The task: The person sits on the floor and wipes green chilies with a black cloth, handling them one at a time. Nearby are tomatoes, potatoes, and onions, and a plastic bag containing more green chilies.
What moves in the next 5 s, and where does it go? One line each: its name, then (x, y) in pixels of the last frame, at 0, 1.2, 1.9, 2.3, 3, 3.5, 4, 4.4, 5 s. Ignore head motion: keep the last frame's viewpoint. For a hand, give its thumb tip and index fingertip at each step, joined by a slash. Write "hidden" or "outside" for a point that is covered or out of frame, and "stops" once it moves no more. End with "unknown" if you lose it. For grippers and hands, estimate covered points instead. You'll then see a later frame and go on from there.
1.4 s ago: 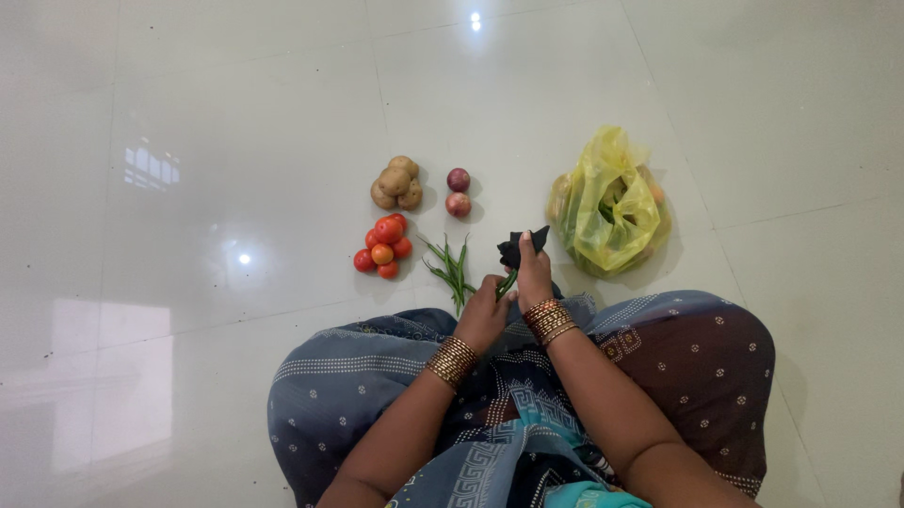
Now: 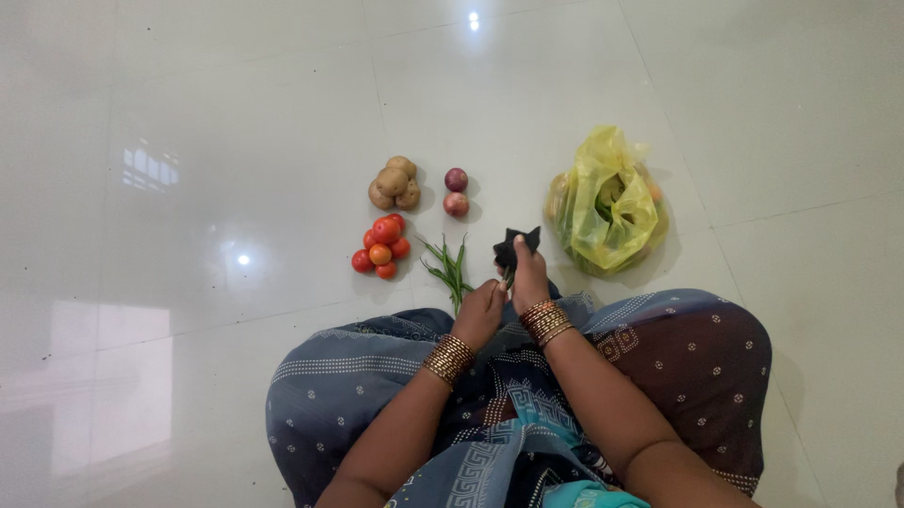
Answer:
black cloth: (516, 247) (487, 263) (487, 262) (513, 251) (509, 253) (500, 256) (489, 262) (512, 250) (500, 257)
small bunch of green chilies: (507, 278) (497, 242) (501, 240) (505, 279) (502, 280) (504, 261) (505, 241) (502, 279) (504, 258)
left hand: (502, 284)/(500, 297) (484, 282)/(482, 289) (482, 282)/(481, 288) (503, 286)/(498, 298) (504, 288)/(500, 300) (498, 287)/(497, 296) (487, 281)/(484, 286) (502, 285)/(497, 289) (496, 287)/(496, 290)
right hand: (519, 237)/(501, 251) (492, 253)/(476, 267) (491, 254)/(478, 270) (518, 241)/(501, 257) (515, 242)/(501, 258) (508, 245)/(496, 260) (494, 255)/(480, 271) (518, 240)/(501, 251) (504, 247)/(494, 258)

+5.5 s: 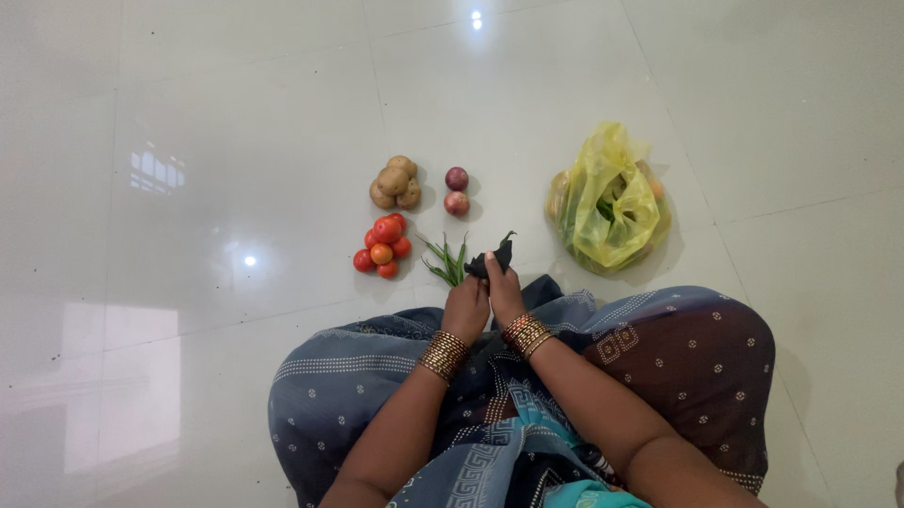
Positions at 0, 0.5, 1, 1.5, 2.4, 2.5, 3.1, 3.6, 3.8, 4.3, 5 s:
black cloth: (487, 261) (513, 249) (491, 257) (495, 256) (487, 261) (492, 258) (488, 260) (502, 255) (487, 259) (521, 244) (507, 246)
small bunch of green chilies: (506, 240) (502, 278) (502, 237) (509, 237) (495, 240) (503, 239) (500, 239) (510, 236) (496, 238) (506, 273) (472, 260)
left hand: (486, 281)/(483, 288) (505, 287)/(494, 285) (487, 276)/(488, 285) (488, 279)/(488, 282) (485, 282)/(482, 287) (491, 283)/(489, 290) (486, 280)/(486, 284) (497, 282)/(495, 288) (487, 279)/(487, 283) (495, 285)/(492, 296) (488, 269)/(484, 254)
right hand: (490, 255)/(480, 268) (517, 238)/(501, 254) (498, 248)/(481, 267) (500, 248)/(486, 270) (489, 254)/(479, 270) (499, 250)/(485, 266) (492, 253)/(482, 269) (507, 246)/(492, 269) (492, 252)/(481, 270) (528, 230)/(511, 241) (516, 236)/(500, 244)

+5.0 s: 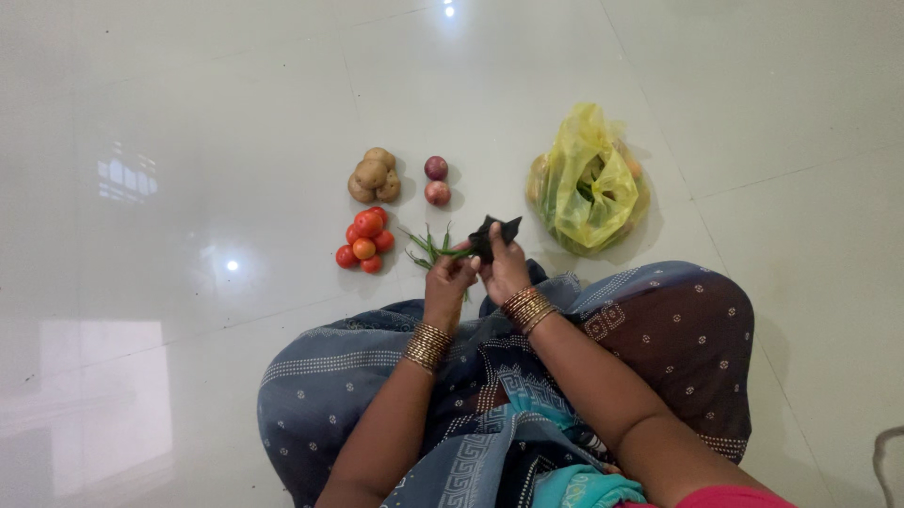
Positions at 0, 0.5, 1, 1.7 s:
black cloth: (492, 237) (485, 241) (469, 241) (459, 248)
small bunch of green chilies: (458, 253) (433, 247) (428, 231) (455, 246)
left hand: (473, 261)/(469, 246) (429, 246)/(444, 244) (423, 244)/(433, 248) (459, 265)/(469, 273)
right hand: (500, 227)/(485, 235) (496, 229)/(477, 240) (473, 237)/(459, 237) (460, 247)/(440, 255)

